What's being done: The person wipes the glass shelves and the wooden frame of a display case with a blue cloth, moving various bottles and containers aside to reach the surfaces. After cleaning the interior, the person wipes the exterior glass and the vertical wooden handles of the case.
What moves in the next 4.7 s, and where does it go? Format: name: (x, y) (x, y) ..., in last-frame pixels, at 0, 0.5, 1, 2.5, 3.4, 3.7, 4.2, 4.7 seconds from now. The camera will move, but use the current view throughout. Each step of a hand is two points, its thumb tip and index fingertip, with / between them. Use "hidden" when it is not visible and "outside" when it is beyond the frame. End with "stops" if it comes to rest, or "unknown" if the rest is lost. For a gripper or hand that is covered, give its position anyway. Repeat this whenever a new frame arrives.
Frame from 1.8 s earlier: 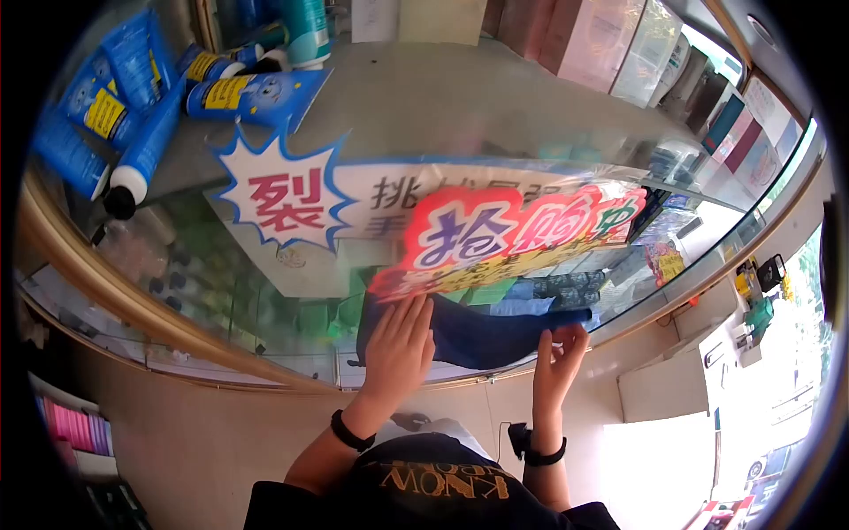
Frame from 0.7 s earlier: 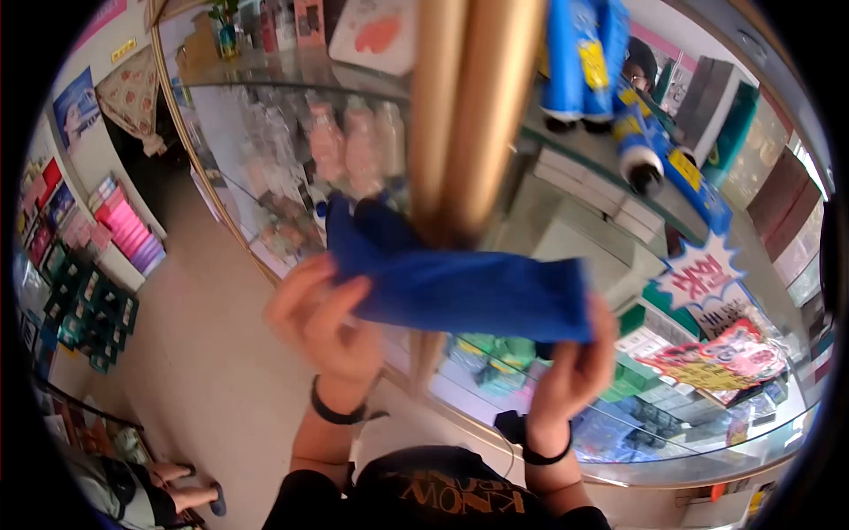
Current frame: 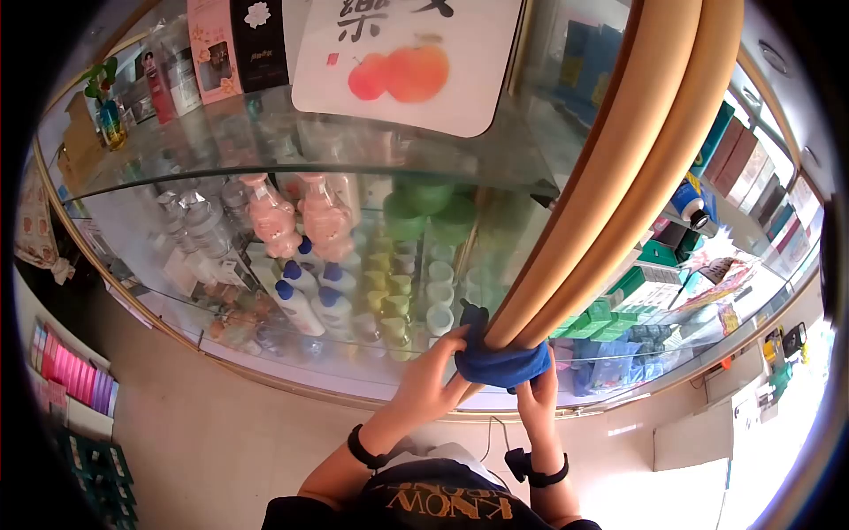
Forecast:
blue cloth: (501, 363) (572, 286) (502, 358) (332, 318) (324, 311) (346, 298) (382, 309) (381, 322)
left hand: (474, 369)/(463, 343) (551, 307)/(520, 269) (481, 367)/(471, 326) (304, 331)/(287, 293) (282, 332)/(277, 302) (301, 330)/(300, 303) (341, 337)/(343, 309) (334, 344)/(336, 314)
right hand: (509, 367)/(527, 335) (560, 297)/(600, 253) (497, 360)/(532, 323) (368, 351)/(381, 307) (376, 309)/(386, 276) (395, 281)/(410, 252) (444, 299)/(465, 273) (446, 329)/(462, 305)

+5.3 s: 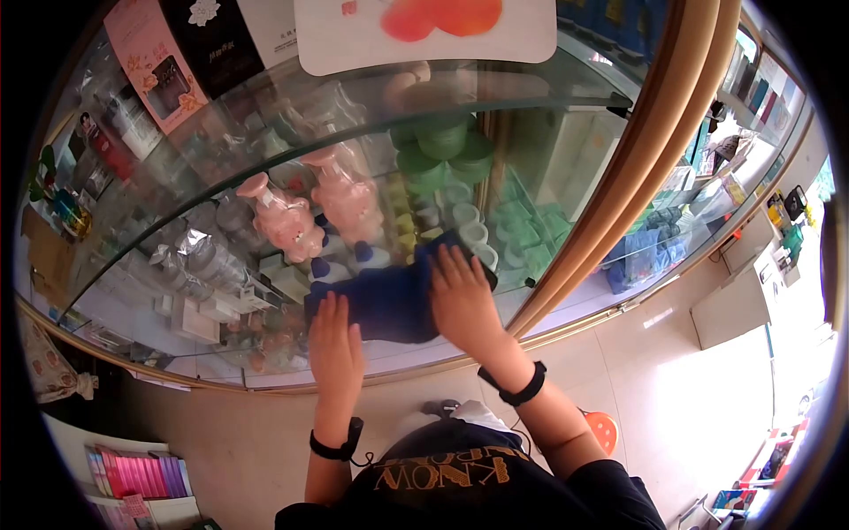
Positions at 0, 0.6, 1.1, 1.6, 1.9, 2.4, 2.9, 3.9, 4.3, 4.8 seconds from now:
blue cloth: (395, 301) (455, 302) (459, 286) (412, 264) (339, 294) (378, 308) (451, 298) (324, 308) (328, 302) (367, 307)
left hand: (355, 324)/(343, 296) (435, 305)/(430, 273) (425, 337)/(421, 299) (415, 340)/(414, 312) (346, 346)/(340, 319) (341, 320)/(336, 293) (439, 272)/(429, 236) (279, 335)/(264, 314) (283, 328)/(271, 308) (314, 321)/(303, 298)
right hand: (431, 290)/(433, 255) (510, 301)/(511, 293) (501, 268)/(489, 247) (419, 233)/(393, 210) (351, 264)/(321, 253) (432, 285)/(402, 276) (506, 310)/(486, 289) (376, 278)/(380, 240) (383, 270)/(383, 235) (430, 309)/(427, 276)

